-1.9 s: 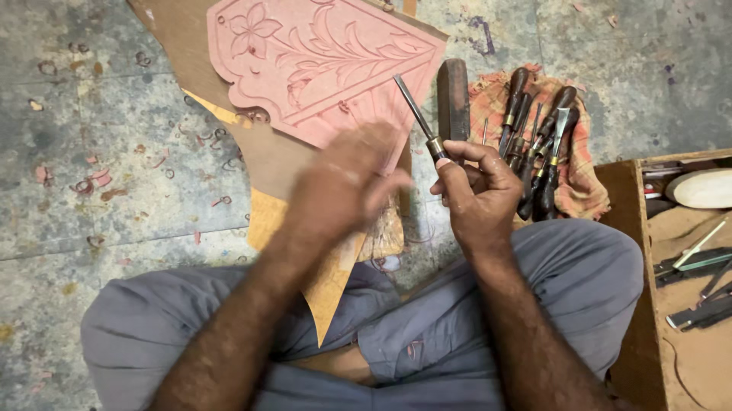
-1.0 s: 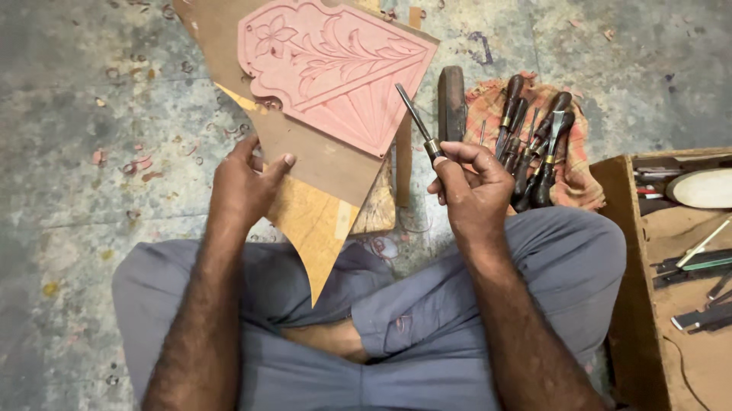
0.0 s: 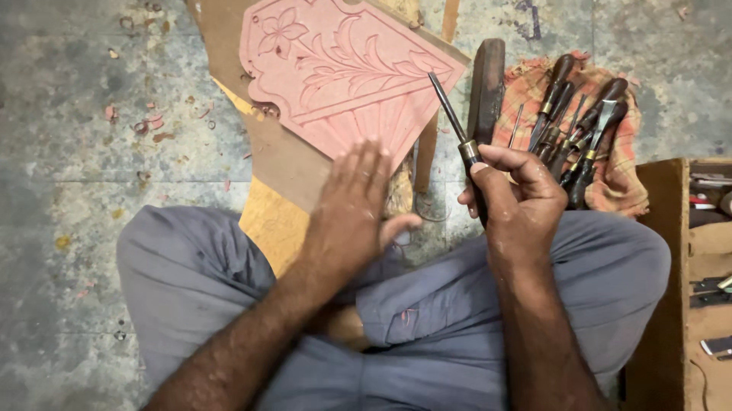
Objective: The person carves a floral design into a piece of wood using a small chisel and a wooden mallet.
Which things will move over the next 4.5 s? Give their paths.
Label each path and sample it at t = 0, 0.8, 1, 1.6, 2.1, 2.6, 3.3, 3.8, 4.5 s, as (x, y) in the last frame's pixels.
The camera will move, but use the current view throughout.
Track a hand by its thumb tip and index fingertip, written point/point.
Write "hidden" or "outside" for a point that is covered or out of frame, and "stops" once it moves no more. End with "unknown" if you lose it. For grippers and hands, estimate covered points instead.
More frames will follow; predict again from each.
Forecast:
small chisel with dark handle and brass ferrule: (469, 151) (456, 166) (457, 172) (418, 225) (417, 222) (414, 218) (414, 213) (411, 193) (444, 186)
left hand: (416, 220)/(381, 150) (379, 181)/(323, 92) (355, 146)/(325, 95) (404, 201)/(342, 89) (405, 203)/(345, 91) (400, 197)/(345, 92) (400, 193)/(342, 90) (395, 189)/(339, 87) (337, 129)/(336, 101)
right hand: (481, 166)/(482, 152) (470, 180)/(470, 167) (466, 191)/(471, 173) (423, 246)/(428, 229) (422, 244)/(428, 228) (419, 238)/(426, 223) (417, 238)/(424, 220) (420, 210)/(426, 191) (449, 203)/(455, 186)

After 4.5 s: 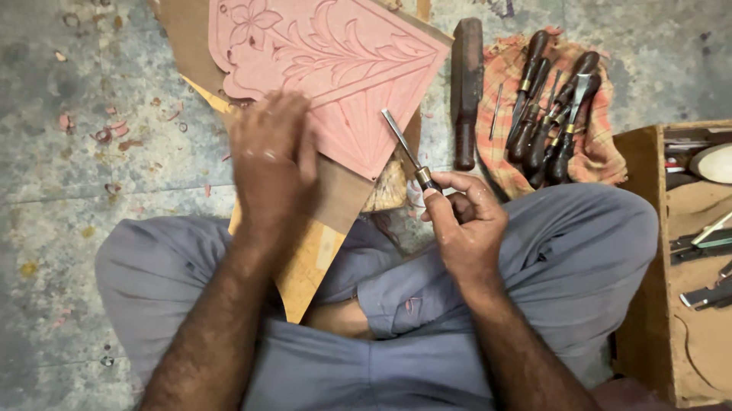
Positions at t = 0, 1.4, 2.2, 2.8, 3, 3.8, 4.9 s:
small chisel with dark handle and brass ferrule: (423, 177) (448, 172) (478, 158) (469, 151) (479, 149) (463, 155) (471, 148)
left hand: (311, 129)/(307, 101) (291, 133)/(209, 92) (396, 99)/(386, 30) (387, 74)/(347, 10) (449, 112)/(441, 57) (228, 106)/(187, 68) (417, 46)/(383, 1)
right hand: (430, 192)/(434, 175) (459, 188)/(461, 174) (488, 174)/(490, 162) (477, 168)/(480, 155) (489, 168)/(493, 156) (476, 170)/(477, 159) (480, 166)/(483, 152)

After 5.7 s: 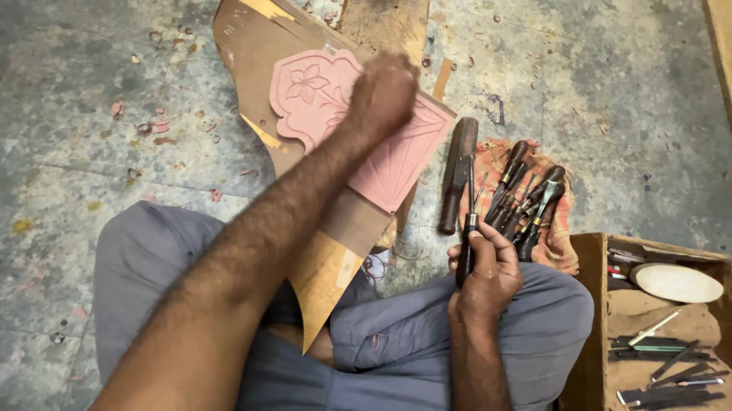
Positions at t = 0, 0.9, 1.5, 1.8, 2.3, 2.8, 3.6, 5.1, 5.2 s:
small chisel with dark handle and brass ferrule: (471, 220) (467, 219) (462, 224) (462, 225) (459, 222) (457, 221) (433, 232) (382, 253) (379, 252)
left hand: (400, 76)/(410, 80) (271, 126)/(263, 108) (299, 145)/(270, 103) (262, 128)/(255, 109) (369, 185)/(369, 144) (412, 234)/(384, 180) (377, 202)/(353, 136) (378, 240)/(374, 246) (370, 227)/(367, 234)
right hand: (478, 234)/(480, 224) (475, 233)/(477, 224) (470, 237)/(472, 228) (470, 238)/(471, 229) (468, 235)/(469, 225) (465, 234)/(465, 225) (437, 247)/(441, 235) (384, 271)/(391, 254) (383, 273)/(390, 256)

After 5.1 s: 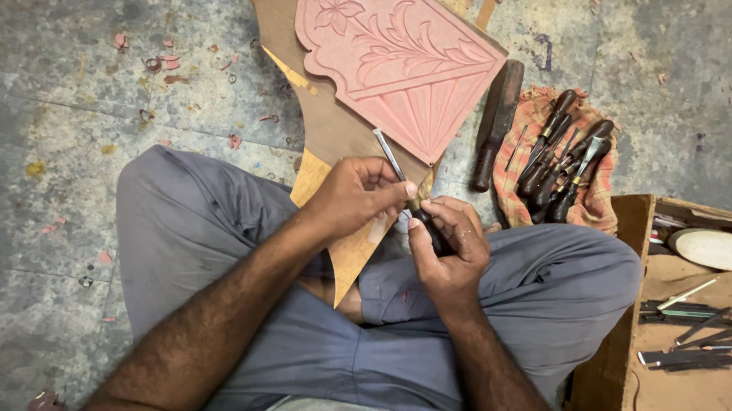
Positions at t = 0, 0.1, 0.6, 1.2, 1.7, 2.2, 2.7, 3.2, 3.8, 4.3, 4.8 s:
small chisel with dark handle and brass ferrule: (413, 203) (411, 202) (407, 206) (431, 212) (458, 204) (452, 207) (452, 208) (451, 208) (450, 205) stops
left hand: (410, 188)/(403, 195) (402, 174)/(397, 181) (361, 139)/(367, 149) (352, 123)/(354, 139) (440, 156)/(420, 61) (438, 180)/(415, 78) (437, 179)/(414, 78) (436, 180)/(413, 80) (435, 180)/(414, 79) stops
right hand: (415, 222)/(425, 205) (414, 224)/(423, 207) (407, 226)/(419, 210) (434, 231)/(443, 216) (457, 224)/(468, 208) (451, 226)/(463, 210) (450, 227)/(461, 210) (450, 227)/(460, 211) (447, 226)/(459, 209) (447, 224)/(457, 208) (445, 220)/(455, 204)

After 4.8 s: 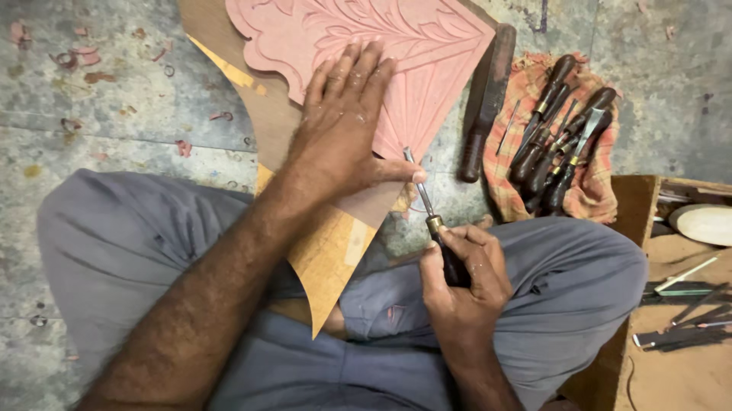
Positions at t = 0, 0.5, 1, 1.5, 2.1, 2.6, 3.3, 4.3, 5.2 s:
small chisel with dark handle and brass ferrule: (435, 224) (429, 204) (445, 223) (443, 228) (443, 226) (438, 217) (442, 221) (441, 218) (440, 214)
left hand: (419, 183)/(386, 59) (410, 160)/(391, 61) (396, 102)/(388, 44) (425, 190)/(392, 51) (425, 190)/(390, 49) (423, 176)/(395, 46) (420, 178)/(390, 47) (417, 160)/(395, 38) (416, 175)/(393, 41)
right hand: (432, 246)/(444, 230) (430, 227)/(441, 210) (442, 245)/(455, 231) (442, 248)/(454, 234) (441, 248)/(453, 234) (437, 240)/(449, 224) (440, 242)/(450, 227) (440, 240)/(453, 226) (439, 236)/(449, 221)

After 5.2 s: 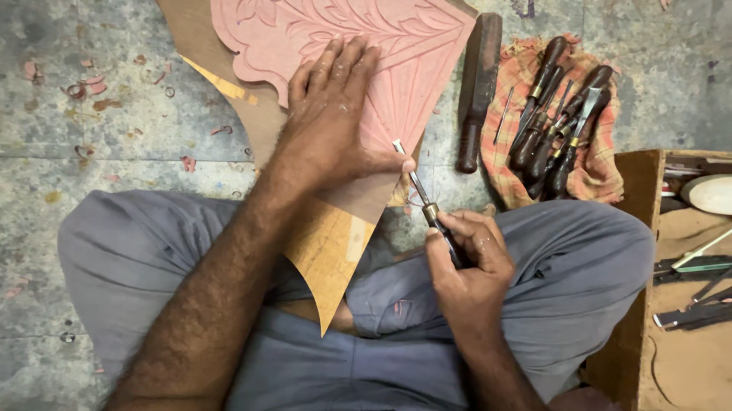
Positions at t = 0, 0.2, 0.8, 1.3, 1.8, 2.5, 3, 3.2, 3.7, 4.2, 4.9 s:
small chisel with dark handle and brass ferrule: (431, 211) (428, 206) (437, 204) (428, 212) (424, 201) (420, 199) (414, 193) (408, 176) (424, 198) (421, 196) (417, 188)
left hand: (405, 174)/(371, 47) (403, 167)/(373, 44) (384, 127)/(360, 33) (406, 173)/(362, 38) (403, 162)/(368, 42) (395, 158)/(364, 45) (396, 151)/(364, 45) (391, 138)/(368, 43) (363, 73)/(363, 36) (403, 165)/(368, 24) (394, 154)/(359, 27)
right hand: (432, 232)/(441, 218) (431, 226)/(439, 210) (439, 223)/(448, 209) (429, 233)/(437, 218) (424, 221)/(434, 205) (423, 222)/(430, 206) (416, 215)/(425, 199) (408, 198)/(417, 181) (427, 220)/(436, 203) (421, 222)/(430, 204) (416, 213)/(426, 195)

